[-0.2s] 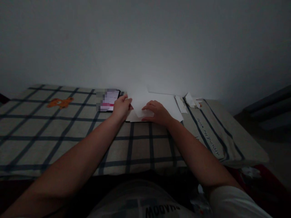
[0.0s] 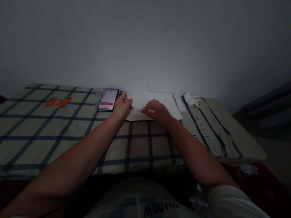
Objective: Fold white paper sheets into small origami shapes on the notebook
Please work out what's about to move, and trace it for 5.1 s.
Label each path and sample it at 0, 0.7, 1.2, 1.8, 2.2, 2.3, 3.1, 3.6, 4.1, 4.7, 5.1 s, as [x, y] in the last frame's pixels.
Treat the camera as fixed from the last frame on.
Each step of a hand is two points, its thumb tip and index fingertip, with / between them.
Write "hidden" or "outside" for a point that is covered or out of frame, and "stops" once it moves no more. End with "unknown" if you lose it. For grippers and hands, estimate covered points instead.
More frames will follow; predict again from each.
white paper sheet: [138, 97] [144, 98] [144, 99] [142, 98] [141, 98] [142, 98] [141, 98] [141, 97] stops
left hand: [134, 101]/[133, 95] [135, 96]/[134, 93] [140, 99]/[136, 96] [138, 100]/[132, 96] [138, 99]/[133, 94] [138, 98]/[133, 95] [137, 98]/[133, 95] [137, 98]/[134, 95] [137, 97]/[133, 95] [133, 91]/[131, 98] [134, 91]/[133, 97]
right hand: [141, 111]/[144, 113] [151, 100]/[153, 102] [152, 99]/[153, 99] stops

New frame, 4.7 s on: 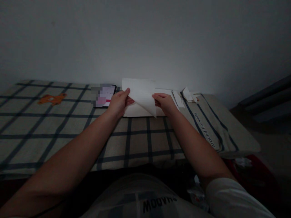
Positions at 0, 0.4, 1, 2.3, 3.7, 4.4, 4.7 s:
white paper sheet: [141, 93] [142, 93] [142, 91] [139, 86] [140, 81] [140, 78] [139, 77]
left hand: [131, 86]/[129, 94] [132, 87]/[131, 93] [136, 94]/[133, 97] [137, 95]/[134, 100] [141, 98]/[135, 102] [144, 101]/[138, 106] [144, 100]/[137, 105]
right hand: [151, 95]/[152, 96] [152, 95]/[152, 95] [151, 94]/[152, 95] [149, 94]/[150, 101] [148, 97]/[148, 101] [147, 97]/[148, 99] [146, 99]/[146, 102]

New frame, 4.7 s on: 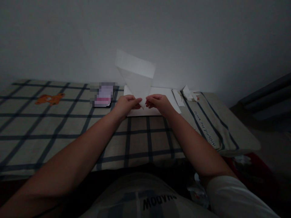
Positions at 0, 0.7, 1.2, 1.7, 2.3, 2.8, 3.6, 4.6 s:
white paper sheet: [138, 75] [139, 76] [140, 76] [141, 82] [141, 85] [141, 86] [140, 88] [133, 72]
left hand: [144, 99]/[136, 104] [144, 101]/[139, 106] [144, 101]/[139, 106] [146, 103]/[141, 107] [146, 102]/[140, 106] [146, 104]/[145, 108] [148, 108]/[145, 110] [142, 96]/[137, 100]
right hand: [146, 98]/[146, 101] [145, 98]/[146, 101] [144, 98]/[146, 101] [144, 99]/[146, 102] [143, 100]/[144, 103] [144, 99]/[146, 103] [143, 98]/[146, 104] [140, 104]/[143, 108]

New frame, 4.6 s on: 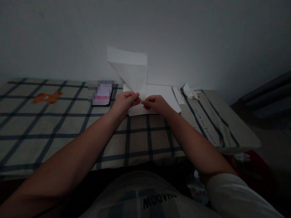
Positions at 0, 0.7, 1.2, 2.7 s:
white paper sheet: [132, 69] [118, 79] [144, 99] [148, 124]
left hand: [141, 94]/[137, 98] [138, 91]/[140, 95] [123, 80]/[129, 83] [146, 104]/[143, 108]
right hand: [139, 102]/[143, 106] [146, 92]/[147, 95] [161, 80]/[163, 86] [144, 99]/[147, 103]

